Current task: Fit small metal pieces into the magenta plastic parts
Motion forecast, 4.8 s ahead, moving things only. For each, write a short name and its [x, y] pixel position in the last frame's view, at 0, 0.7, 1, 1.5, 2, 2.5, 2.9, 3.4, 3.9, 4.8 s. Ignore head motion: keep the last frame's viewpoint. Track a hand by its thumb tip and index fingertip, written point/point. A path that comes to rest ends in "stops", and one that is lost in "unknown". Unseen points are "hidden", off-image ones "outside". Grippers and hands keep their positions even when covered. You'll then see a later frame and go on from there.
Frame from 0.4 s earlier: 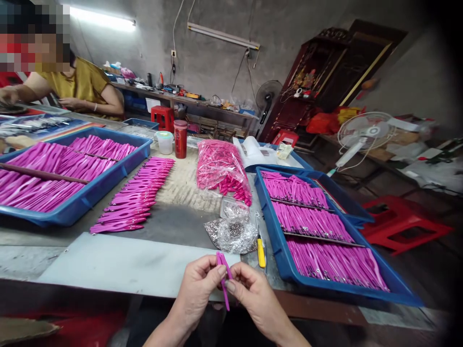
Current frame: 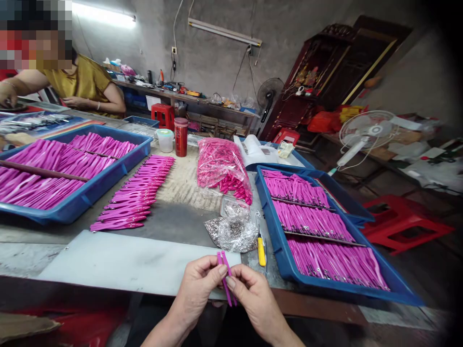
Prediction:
long magenta plastic handle piece: [224, 278] [224, 276] [224, 277] [224, 263] [225, 258] [231, 280] [230, 262] [219, 243] stops
long magenta plastic handle piece: [229, 277] [228, 279] [227, 280] [226, 266] [228, 261] [233, 279] [233, 260] [221, 241] stops
short glossy dark pink plastic tip: hidden hidden hidden hidden hidden hidden hidden hidden [223, 185] [240, 233]
left hand: [229, 266]/[230, 271] [233, 268]/[228, 279] [231, 266]/[224, 281] [229, 251]/[224, 262] [231, 246]/[226, 255] [235, 282]/[232, 305] [239, 264]/[243, 266] [219, 244]/[219, 243] [218, 245]/[220, 245] [218, 248]/[221, 244]
right hand: [225, 277]/[227, 287] [225, 275]/[230, 291] [223, 277]/[230, 294] [221, 262]/[226, 273] [222, 256]/[228, 267] [236, 273]/[239, 287] [238, 250]/[245, 267] [234, 213]/[234, 219] [226, 192]/[222, 193] [238, 237]/[232, 236]

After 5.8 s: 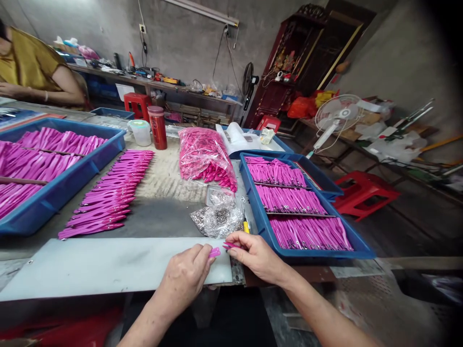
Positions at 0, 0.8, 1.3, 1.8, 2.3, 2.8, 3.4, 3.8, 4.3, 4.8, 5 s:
long magenta plastic handle piece: [213, 254] [217, 261] [216, 261] [215, 262] [218, 264] [218, 263] [217, 263] [208, 250] stops
long magenta plastic handle piece: [216, 252] [218, 259] [218, 260] [216, 261] [218, 263] [219, 262] [218, 262] [209, 249] stops
short glossy dark pink plastic tip: [231, 246] [227, 257] [226, 260] [226, 260] [226, 263] [226, 262] [225, 261] [216, 249] stops
left hand: [211, 257]/[213, 251] [213, 264]/[215, 260] [212, 265]/[215, 261] [213, 265]/[215, 262] [215, 269]/[216, 270] [215, 267]/[216, 270] [215, 267]/[215, 269] [206, 253]/[207, 252] [206, 252]/[206, 254] stops
right hand: [228, 250]/[225, 247] [226, 250]/[232, 264] [225, 250]/[230, 266] [221, 268]/[217, 263] [222, 267]/[215, 267] [220, 268]/[214, 267] [219, 266]/[212, 266] [229, 234]/[224, 231] [224, 216]/[221, 220] stops

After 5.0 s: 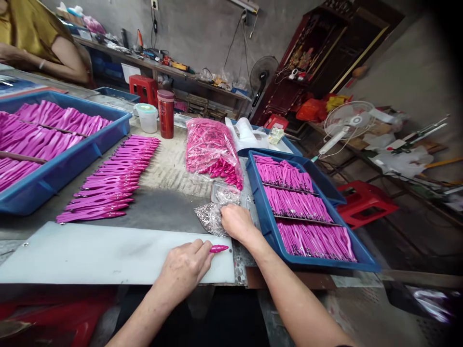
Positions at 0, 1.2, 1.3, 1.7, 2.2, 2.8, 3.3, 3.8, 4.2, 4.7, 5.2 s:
tiny metal piece: hidden [229, 224] [227, 227] [218, 242] [218, 247] [219, 249] [218, 249] hidden hidden hidden hidden
right hand: [227, 214]/[224, 217] [228, 220]/[229, 226] [226, 224]/[228, 229] [221, 241]/[221, 250] [223, 247]/[220, 255] [223, 248]/[221, 258] [222, 248]/[220, 259] [224, 239]/[227, 244] [228, 215]/[227, 221] [229, 216]/[225, 218] [229, 216]/[225, 217]

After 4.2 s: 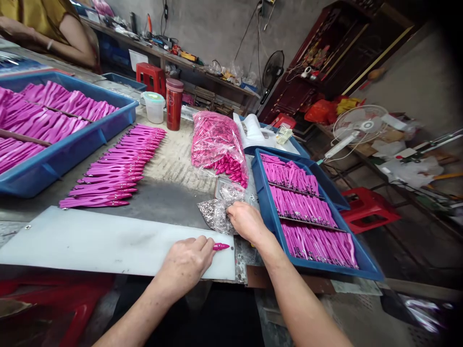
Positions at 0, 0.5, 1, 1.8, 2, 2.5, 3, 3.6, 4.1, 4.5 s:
right hand: [231, 212]/[229, 218] [232, 213]/[228, 214] [232, 213]/[228, 214] [231, 214]/[228, 214] [232, 213]/[229, 215] [232, 214]/[228, 214] [232, 211]/[231, 214] [231, 214]/[231, 217] [231, 212]/[231, 216] [230, 221]/[233, 231]

